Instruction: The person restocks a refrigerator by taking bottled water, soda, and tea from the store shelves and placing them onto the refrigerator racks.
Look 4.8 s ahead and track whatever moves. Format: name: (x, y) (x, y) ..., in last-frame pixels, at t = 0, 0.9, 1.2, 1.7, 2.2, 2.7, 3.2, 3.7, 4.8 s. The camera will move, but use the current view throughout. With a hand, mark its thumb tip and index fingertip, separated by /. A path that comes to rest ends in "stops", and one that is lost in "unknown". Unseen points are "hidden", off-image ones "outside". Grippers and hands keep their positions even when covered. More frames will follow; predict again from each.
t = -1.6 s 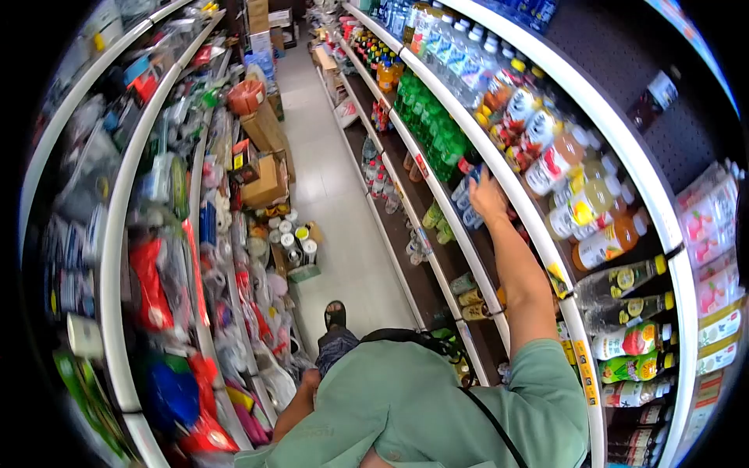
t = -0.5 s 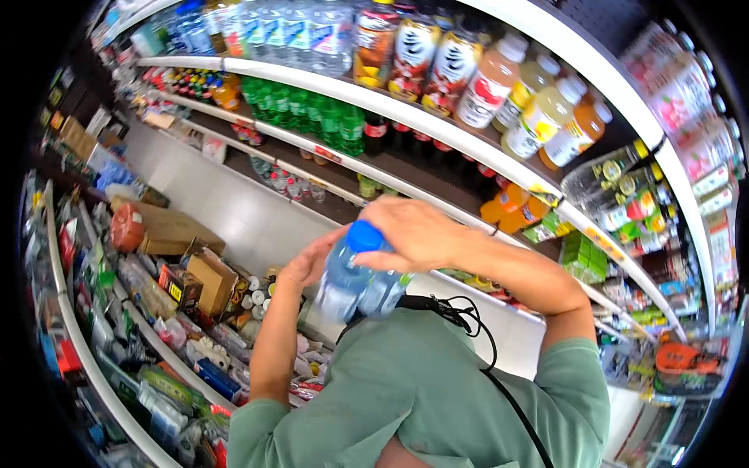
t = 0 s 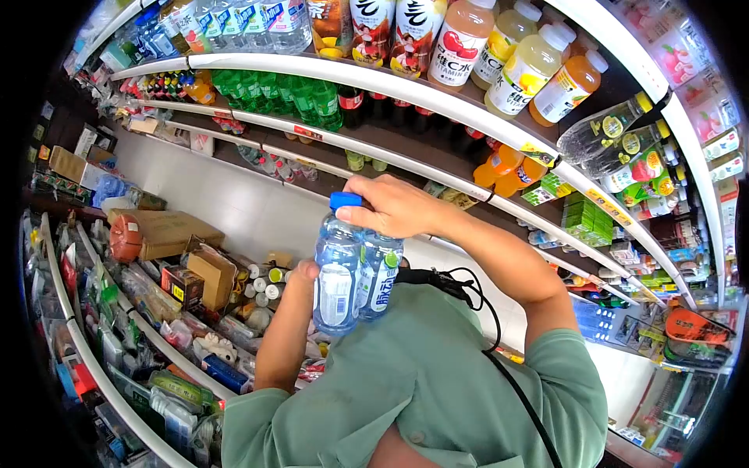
blue-capped water bottle: (337, 267) (540, 295) (606, 341) (632, 350) (654, 351) (647, 384) (655, 393) (674, 377) (668, 409)
blue-capped water bottle: (379, 269) (546, 309) (599, 359) (612, 378) (649, 372) (644, 402) (649, 414) (657, 419) (650, 418)
glass refrigerator door, right-hinged: hidden hidden hidden hidden hidden (673, 357) (673, 357) (685, 348) (678, 389)
left hand: (299, 261)/(373, 220) (547, 284)/(553, 292) (617, 333)/(608, 342) (635, 350)/(633, 350) (658, 351)/(653, 352) (650, 385)/(646, 385) (658, 390)/(652, 397) (672, 384)/(674, 375) (665, 414)/(669, 407)
right hand: (343, 218)/(351, 201) (552, 300)/(554, 297) (609, 357)/(604, 352) (618, 382)/(615, 373) (653, 374)/(649, 370) (647, 402)/(643, 402) (650, 413)/(649, 414) (658, 419)/(657, 419) (651, 419)/(651, 412)

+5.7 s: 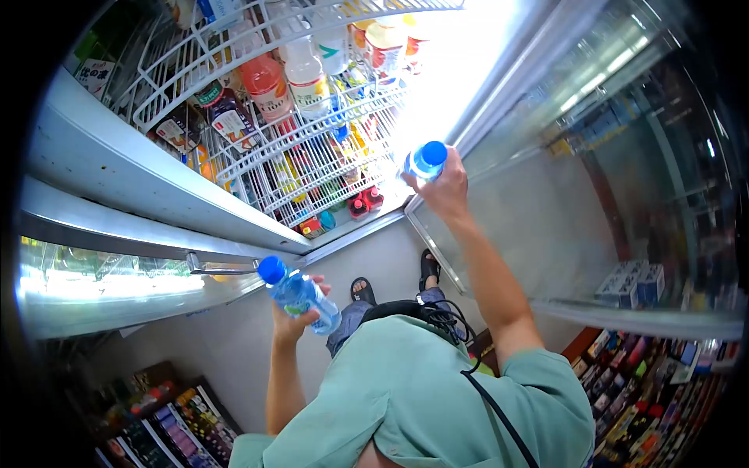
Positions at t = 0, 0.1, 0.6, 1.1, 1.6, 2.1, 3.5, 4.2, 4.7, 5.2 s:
blue-capped water bottle: (301, 297) (299, 306) (333, 320) (332, 302) (337, 242) (405, 148) (395, 111) (395, 111) hidden hidden
blue-capped water bottle: (423, 164) (415, 135) (390, 122) hidden hidden hidden (399, 97) (399, 97) hidden hidden
glass refrigerator door, right-hinged: (573, 199) (573, 199) (573, 199) (573, 199) (573, 199) (573, 199) (573, 199) (563, 207) (441, 181) (316, 71)
left hand: (320, 314)/(309, 279) (320, 320)/(304, 287) (357, 323)/(330, 302) (361, 310)/(333, 283) (288, 242)/(334, 219) (340, 188)/(338, 175) (335, 421)/(349, 414) (298, 429)/(312, 422) (334, 443)/(343, 431) (316, 444)/(326, 435)
right hand: (407, 174)/(433, 150) (398, 143)/(427, 119) (388, 113)/(392, 113) (373, 105)/(386, 96) (354, 196)/(351, 199) (393, 162)/(411, 131) (403, 290)/(408, 283) (376, 335)/(375, 327) (332, 323)/(332, 315) (294, 308)/(296, 301)

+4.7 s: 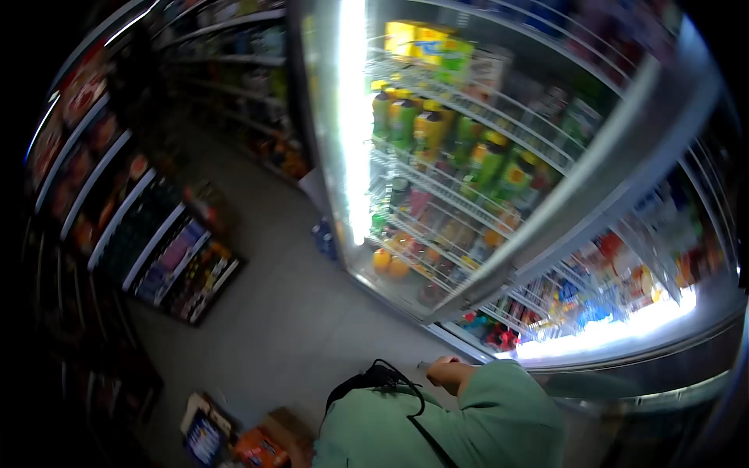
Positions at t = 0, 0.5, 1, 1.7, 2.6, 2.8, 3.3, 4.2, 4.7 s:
glass refrigerator door, right-hinged: (603, 369) (607, 264) hidden hidden hidden hidden hidden hidden hidden
left hand: (291, 431)/(305, 433) (284, 417)/(296, 421) (209, 329)/(214, 336) (214, 282)/(220, 282) (199, 166)/(200, 169) (192, 153)/(194, 155) (191, 168)/(194, 171) (161, 137)/(163, 139) (164, 134)/(165, 133)
right hand: (438, 381)/(440, 376) (417, 344)/(421, 341) (320, 286)/(321, 284) (267, 188)/(265, 192) (248, 131)/(249, 135) (241, 127)/(239, 130) (219, 115)/(218, 121) (187, 78)/(187, 74) (188, 65)/(192, 62)

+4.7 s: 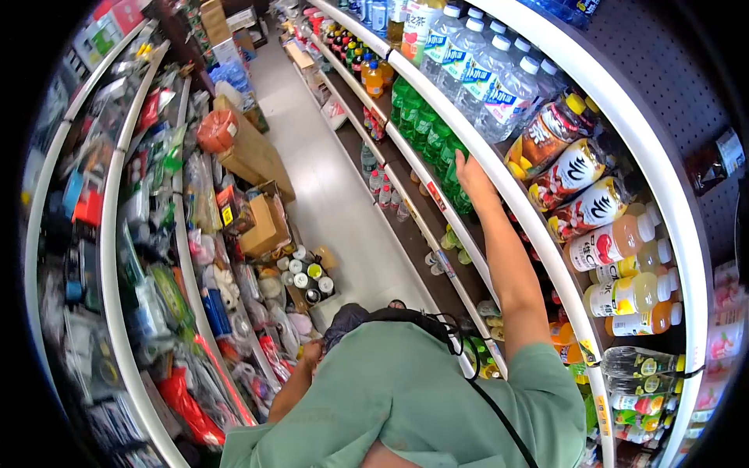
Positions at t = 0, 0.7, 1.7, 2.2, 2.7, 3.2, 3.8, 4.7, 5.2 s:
green soda bottle with yellow cap: hidden (449, 162) (352, 236) (322, 230) (324, 222) (373, 242) (406, 358) outside outside
green soda bottle with yellow cap: hidden hidden (325, 219) (293, 221) (297, 210) (358, 226) (397, 345) (526, 462) outside
pair of red-labeled cola bottles: (494, 203) (494, 203) (494, 203) (487, 206) (487, 230) (354, 292) (374, 358) (494, 452) outside
left hand: (322, 343)/(324, 343) (298, 266)/(301, 264) (303, 208)/(368, 233) (267, 210)/(334, 220) (274, 202)/(339, 214) (344, 218)/(375, 237) (376, 361)/(412, 350) (520, 459)/(511, 457) outside
right hand: (456, 152)/(472, 141) (434, 175)/(444, 162) (420, 175)/(436, 170) (505, 171)/(518, 181) (492, 221)/(511, 219) (403, 284)/(399, 270) (425, 392)/(420, 370) outside/(529, 467) outside

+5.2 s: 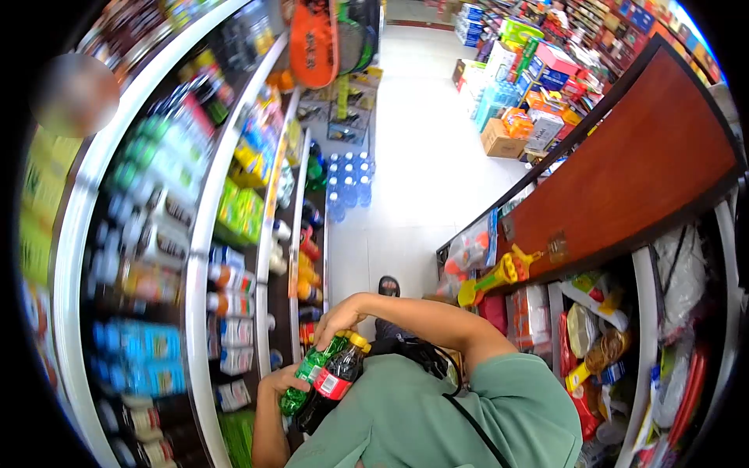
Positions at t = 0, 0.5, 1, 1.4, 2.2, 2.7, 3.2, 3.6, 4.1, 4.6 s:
green soda bottle with yellow cap: (322, 357) (366, 180) (420, 92) (435, 67) (438, 36) (433, 29) (456, 30) (458, 29) (430, 37) (414, 63)
green soda bottle with yellow cap: (309, 373) (359, 185) (415, 93) (433, 68) (440, 37) (435, 30) (459, 30) (461, 30) (433, 38) (412, 66)
pair of red-labeled cola bottles: (332, 384) (375, 199) (427, 98) (445, 68) (450, 36) (445, 27) (465, 28) (465, 27) (439, 24) (375, 15)
glass refrigerator door, left-hinged: hidden hidden (354, 14) (354, 14) (354, 14) (346, 23) (384, 41) (421, 15) stops
left hand: (310, 392)/(322, 361) (352, 198)/(359, 197) (414, 92)/(423, 102) (436, 64)/(439, 76) (445, 33)/(439, 40) (442, 27)/(431, 32) (466, 27)/(454, 33) (468, 26)/(455, 34) (439, 33)/(428, 42) (414, 62)/(412, 68)
right hand: (319, 350)/(319, 351) (363, 148)/(367, 175) (423, 78)/(424, 97) (440, 57)/(438, 73) (418, 24)/(409, 27) (388, 12)/(380, 13) (440, 15)/(430, 19) (459, 13)/(455, 22) (438, 22)/(434, 31) (377, 23)/(375, 15)

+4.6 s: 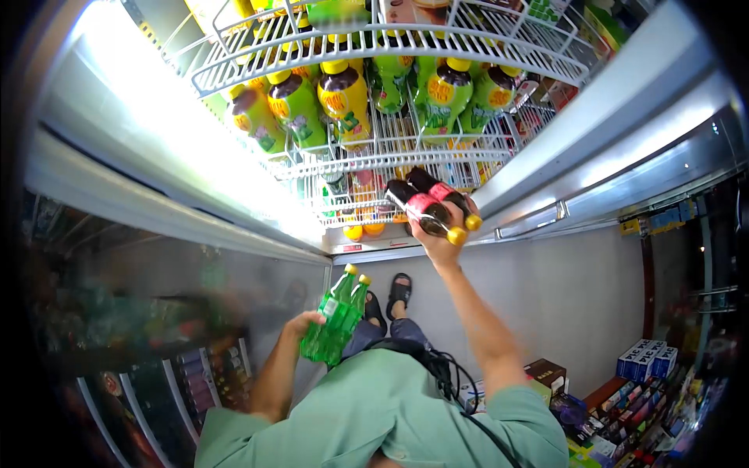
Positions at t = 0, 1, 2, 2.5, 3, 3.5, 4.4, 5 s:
green soda bottle with yellow cap: (346, 322) (350, 291) (368, 317) (454, 193) hidden hidden hidden hidden
green soda bottle with yellow cap: (326, 316) (319, 294) (333, 332) (329, 305) (320, 285) (316, 292) (354, 277) (445, 183)
left hand: (322, 321)/(342, 318) (313, 295)/(354, 276) (315, 337)/(377, 314) (309, 313)/(350, 278) (303, 299)/(340, 260) (297, 306)/(343, 269) (351, 318)/(337, 279) (359, 315)/(351, 293)
right hand: (414, 220)/(444, 203) (381, 124)/(395, 115) (359, 284)/(373, 284) (439, 206)/(467, 190) (417, 139)/(433, 126) (412, 142)/(426, 129) (350, 265)/(353, 275) (434, 187)/(455, 169)

